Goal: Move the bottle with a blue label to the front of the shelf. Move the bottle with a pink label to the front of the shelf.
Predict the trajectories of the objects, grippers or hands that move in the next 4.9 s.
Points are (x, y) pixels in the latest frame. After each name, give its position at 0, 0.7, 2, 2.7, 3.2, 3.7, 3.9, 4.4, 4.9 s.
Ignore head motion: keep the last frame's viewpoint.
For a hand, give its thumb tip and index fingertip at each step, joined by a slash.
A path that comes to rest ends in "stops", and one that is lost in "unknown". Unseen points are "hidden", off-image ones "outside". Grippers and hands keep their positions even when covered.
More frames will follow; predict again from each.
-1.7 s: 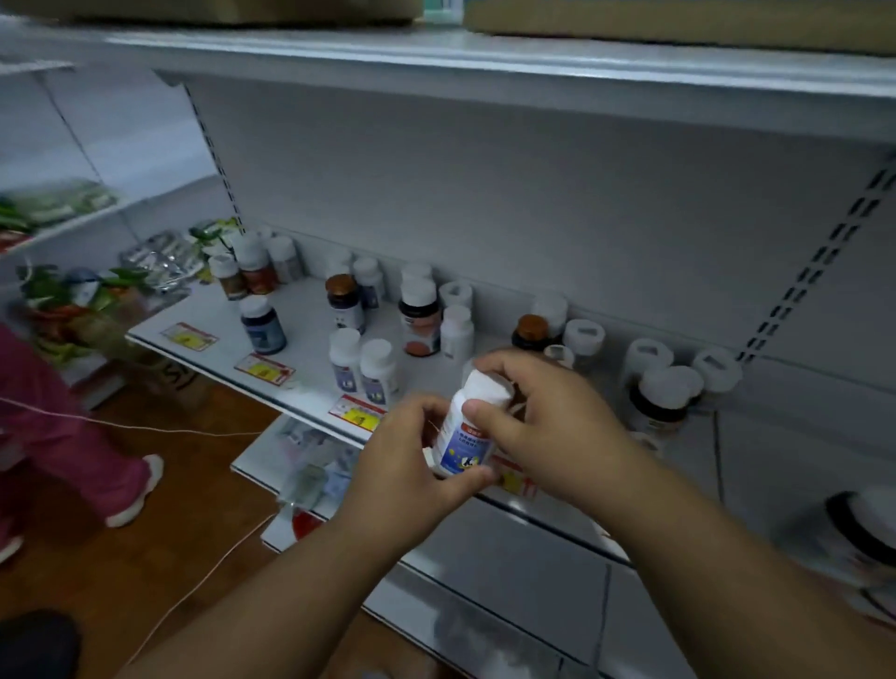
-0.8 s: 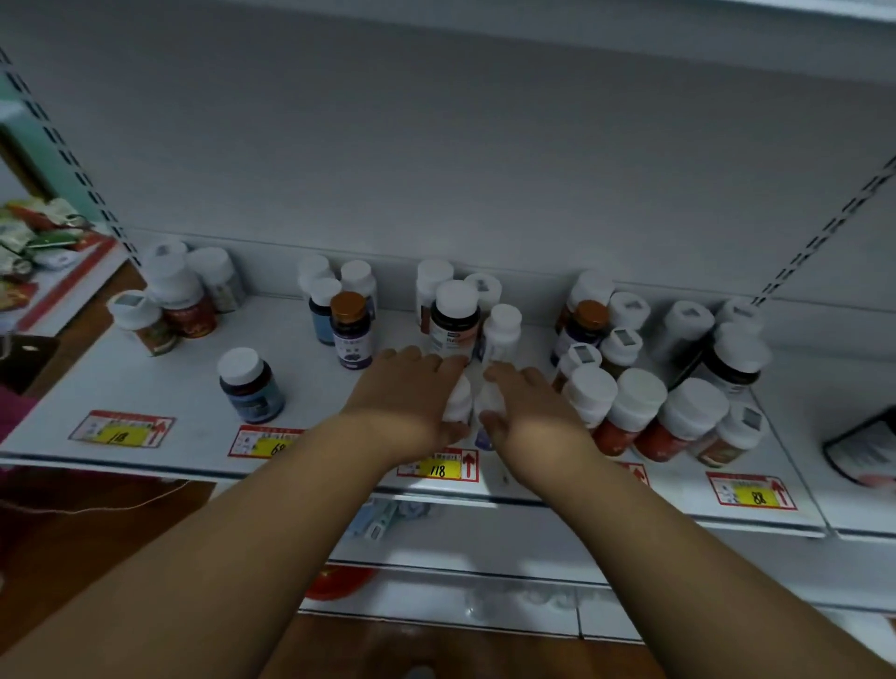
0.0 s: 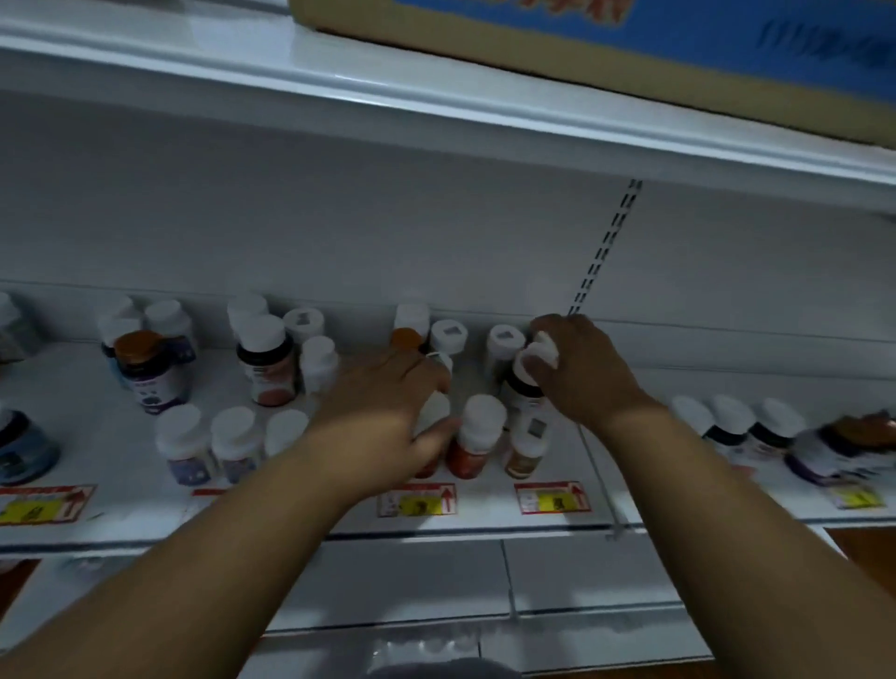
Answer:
dark bottle with pink label: (529, 371) (610, 347) (641, 379) (647, 381) stops
dark bottle with blue label: hidden hidden (619, 363) (619, 363) (619, 363) (553, 375) (574, 369) (755, 392) (733, 515)
left hand: (453, 421)/(438, 393) (646, 388)/(630, 344) (730, 438)/(678, 366) (723, 449)/(695, 363) (718, 434)/(654, 340) (569, 408)/(553, 354) (564, 399)/(549, 339) (734, 433)/(704, 389) (713, 561)/(653, 495)
right hand: (531, 358)/(536, 328) (656, 291)/(650, 302) (665, 399)/(665, 385) (719, 460)/(700, 411) (708, 353)/(672, 346) (543, 367)/(534, 345) (567, 345)/(578, 357) (741, 355)/(732, 353) (710, 482)/(696, 463)

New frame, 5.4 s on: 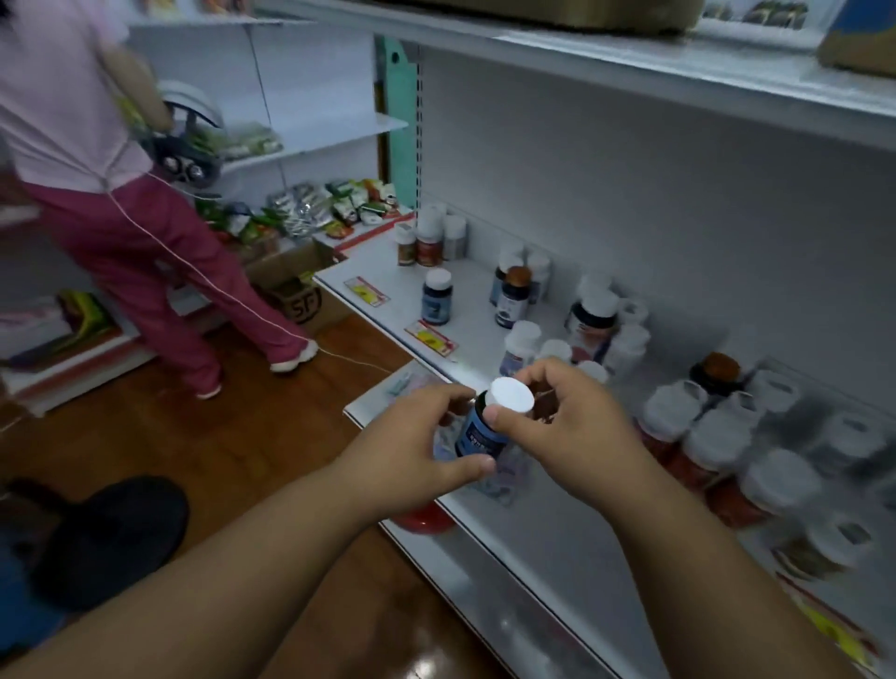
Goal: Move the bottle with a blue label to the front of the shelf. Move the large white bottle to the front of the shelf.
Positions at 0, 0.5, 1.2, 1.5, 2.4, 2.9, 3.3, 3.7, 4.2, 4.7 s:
dark bottle with blue label: (491, 420) (457, 296) (455, 306) stops
large white bottle with grey print: (844, 445) (844, 445) (844, 445) (844, 445) (844, 445) (835, 440) (859, 412) (891, 443) outside hidden
left hand: (497, 461)/(480, 388) (441, 322)/(437, 288) (431, 301)/(459, 277) (428, 298)/(457, 273) (678, 374)/(710, 343) (765, 429)/(790, 400) (825, 430)/(838, 368) (823, 428)/(861, 462) outside unknown
right hand: (493, 411)/(510, 394) (454, 295)/(470, 289) (450, 315)/(476, 287) (448, 311)/(475, 281) (753, 385)/(763, 373) (838, 457)/(858, 429) outside outside outside unknown

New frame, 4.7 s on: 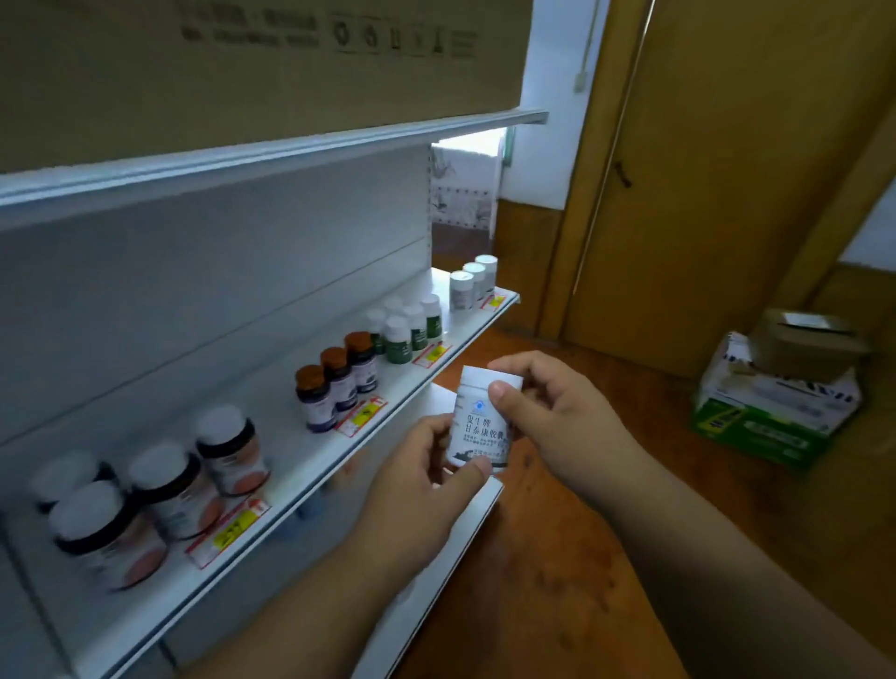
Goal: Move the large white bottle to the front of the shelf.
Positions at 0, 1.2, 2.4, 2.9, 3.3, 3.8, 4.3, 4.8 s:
large white bottle with grey print: (483, 419) (484, 220) hidden hidden (440, 277) stops
left hand: (487, 461)/(475, 422) (490, 268)/(471, 253) (484, 276)/(450, 252) (479, 277)/(447, 257) (485, 268)/(447, 246) (374, 391)/(328, 378) (109, 521)/(10, 530) outside
right hand: (491, 387)/(487, 378) (485, 218)/(488, 207) (478, 268)/(459, 266) (477, 270)/(460, 272) (475, 247)/(448, 247) (359, 332)/(318, 336) outside outside

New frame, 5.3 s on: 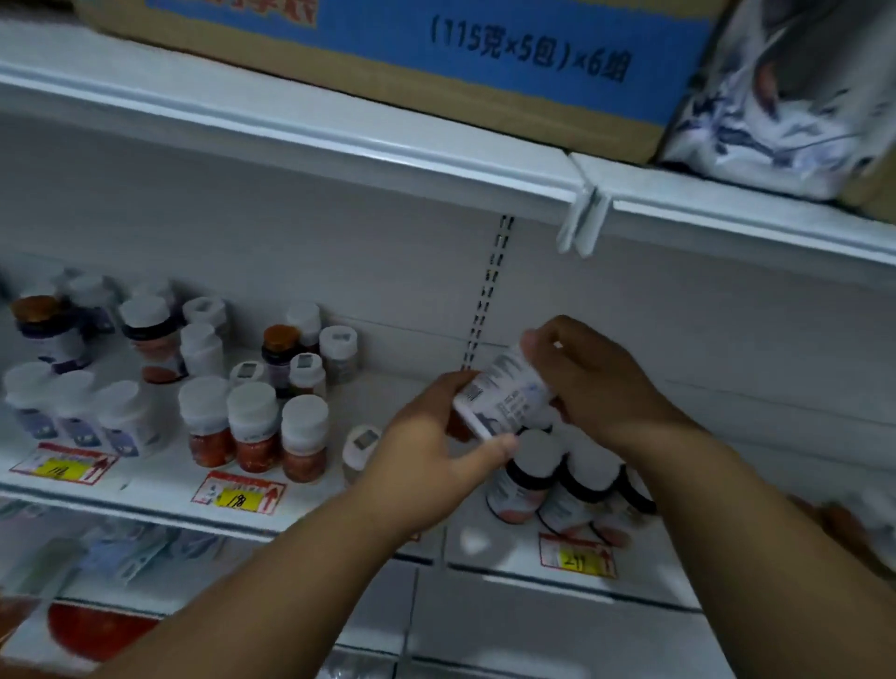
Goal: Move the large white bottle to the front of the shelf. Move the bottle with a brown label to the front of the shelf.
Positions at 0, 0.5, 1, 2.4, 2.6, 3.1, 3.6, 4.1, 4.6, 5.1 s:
large white bottle with grey print: (504, 393) outside outside hidden hidden hidden outside hidden hidden hidden
left hand: (513, 439)/(494, 383) outside outside outside outside outside outside outside/(828, 616) (551, 578)/(489, 530) (308, 453)/(278, 421)
right hand: (530, 332)/(531, 360) outside outside outside outside outside outside outside (543, 491)/(532, 474) (311, 372)/(313, 368)

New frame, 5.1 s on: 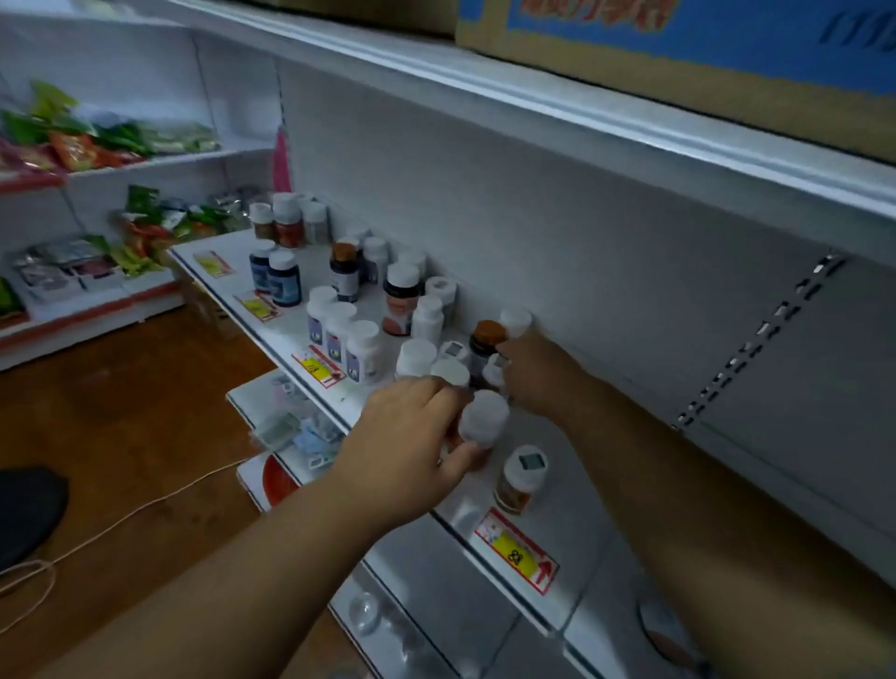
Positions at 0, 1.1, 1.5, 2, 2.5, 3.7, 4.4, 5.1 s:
small bottle with brown label: (496, 372) (595, 469) (554, 504) (545, 503) stops
large white bottle with gold stripe: (533, 366) (533, 366) (533, 366) (533, 366) (529, 364) (415, 350) (113, 233) (225, 229)
left hand: (479, 446)/(465, 404) (529, 479)/(561, 424) (532, 470)/(554, 456) (535, 458)/(558, 414) (458, 353)/(478, 344) (387, 385)/(415, 336) (102, 260)/(126, 231) (212, 249)/(236, 234)
right hand: (503, 374)/(506, 372) (600, 453)/(615, 425) (542, 501)/(558, 467) (569, 449)/(578, 427) (519, 360)/(541, 352) (414, 319)/(442, 329) (86, 209)/(125, 208) (207, 220)/(219, 211)

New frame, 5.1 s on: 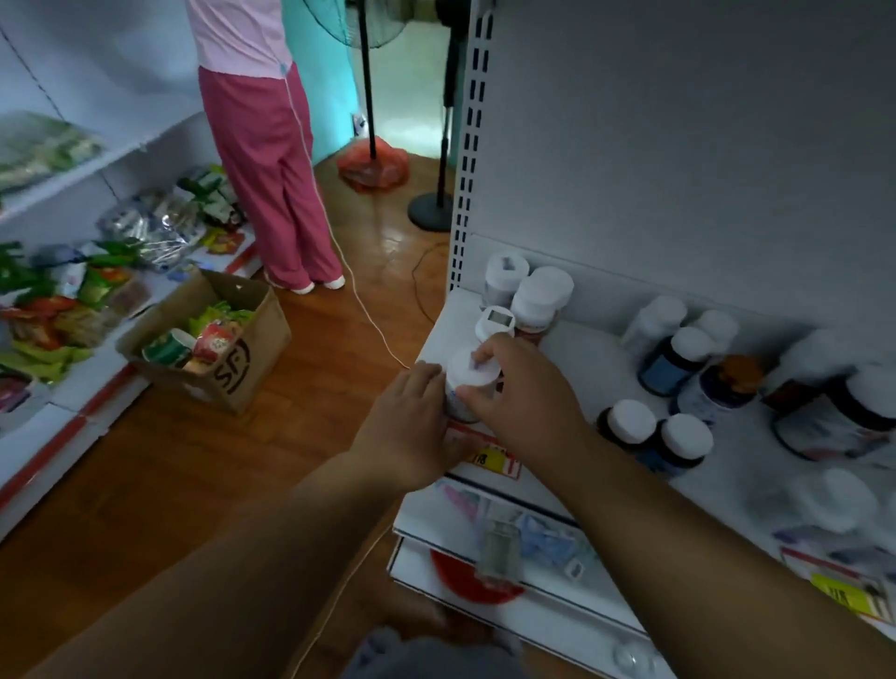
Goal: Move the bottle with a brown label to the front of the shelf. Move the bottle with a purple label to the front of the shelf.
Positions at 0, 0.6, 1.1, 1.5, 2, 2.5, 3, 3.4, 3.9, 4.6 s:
left hand: (481, 433)/(457, 372) (438, 438)/(423, 379) (742, 513)/(734, 458) outside outside outside outside outside outside outside
right hand: (459, 391)/(475, 367) (468, 402)/(499, 351) (792, 487)/(815, 465) outside outside outside outside outside outside outside

